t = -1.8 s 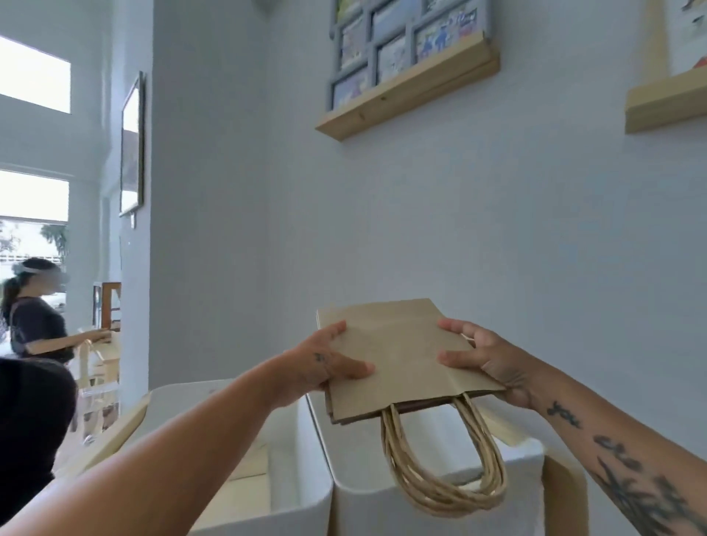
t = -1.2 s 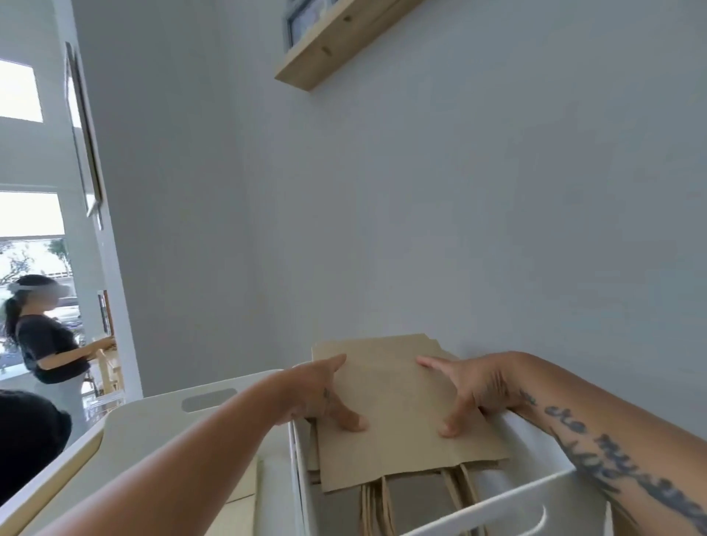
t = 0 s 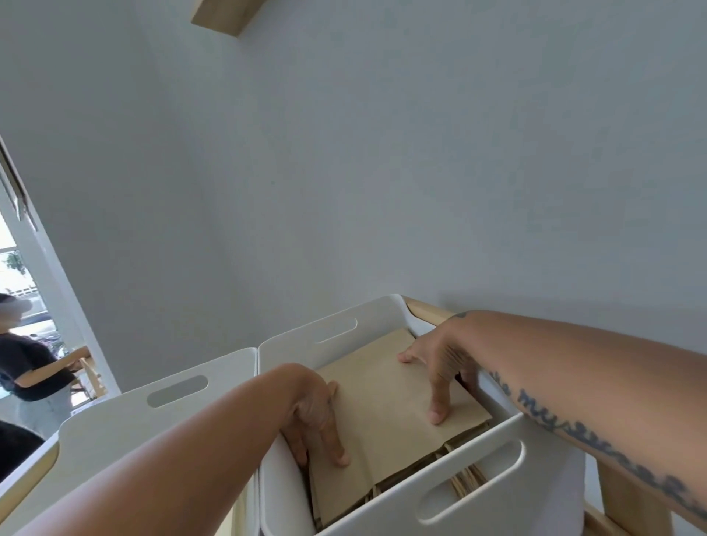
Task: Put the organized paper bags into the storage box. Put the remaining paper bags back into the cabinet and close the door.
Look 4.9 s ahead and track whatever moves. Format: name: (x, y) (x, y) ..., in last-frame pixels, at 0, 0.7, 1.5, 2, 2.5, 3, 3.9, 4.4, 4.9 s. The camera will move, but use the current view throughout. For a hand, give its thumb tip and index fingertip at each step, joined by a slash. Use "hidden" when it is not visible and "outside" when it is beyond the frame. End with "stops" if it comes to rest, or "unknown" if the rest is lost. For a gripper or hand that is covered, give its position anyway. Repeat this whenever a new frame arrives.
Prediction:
left hand: (345, 461)/(334, 379) (341, 448)/(335, 386) (521, 377)/(492, 319) outside unknown
right hand: (435, 413)/(400, 351) (429, 409)/(415, 372) outside unknown

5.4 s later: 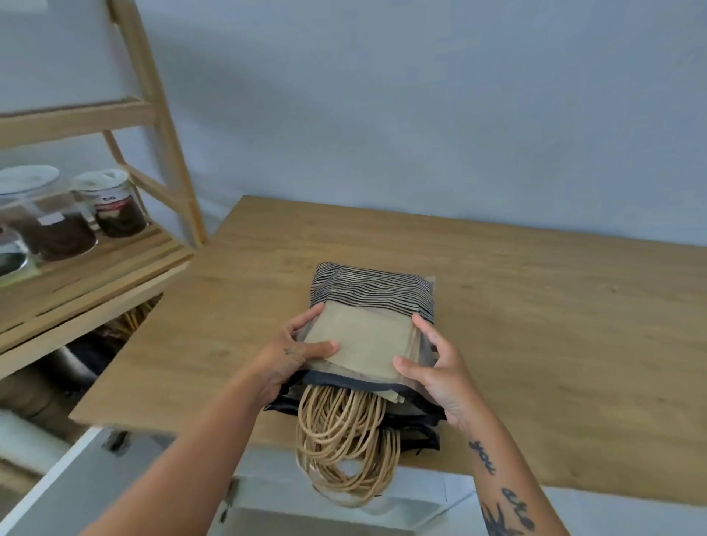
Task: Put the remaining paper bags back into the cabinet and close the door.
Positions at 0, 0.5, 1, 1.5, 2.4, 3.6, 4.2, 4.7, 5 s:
striped pouch of paper bags: (365, 337) outside outside outside (341, 407) (337, 413) stops
striped pouch of paper bags: (373, 425) outside outside outside (352, 458) (352, 442) stops
white cabinet door: (94, 497) (94, 497) (94, 497) (94, 497) (94, 497) (94, 497) (94, 497) outside outside
left hand: (345, 348)/(332, 303) outside/(211, 504) outside outside/(262, 512) (326, 416)/(318, 386) (258, 508)/(236, 484) outside outside outside
right hand: (386, 361)/(408, 310) outside/(336, 527) outside outside/(334, 511) (360, 419)/(370, 388) (327, 491)/(355, 450) outside/(202, 490) (241, 535)/(268, 438) (318, 513)/(345, 428)

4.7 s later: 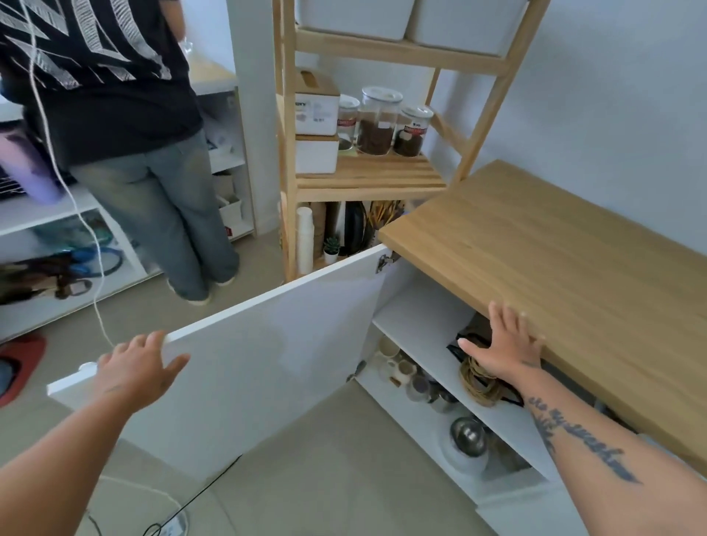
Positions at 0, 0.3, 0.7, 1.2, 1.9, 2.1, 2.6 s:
white cabinet door: (249, 370) (285, 419) (368, 479) (489, 480) (540, 434) (538, 410) (529, 397)
left hand: (187, 351)/(161, 330) (227, 415)/(196, 372) (335, 503)/(296, 443) (525, 532)/(478, 468) (623, 462)/(563, 415) (616, 437)/(571, 391) (627, 442)/(583, 388)
right hand: (461, 337)/(496, 300) (515, 358)/(551, 330) (590, 410)/(601, 371) outside outside outside outside

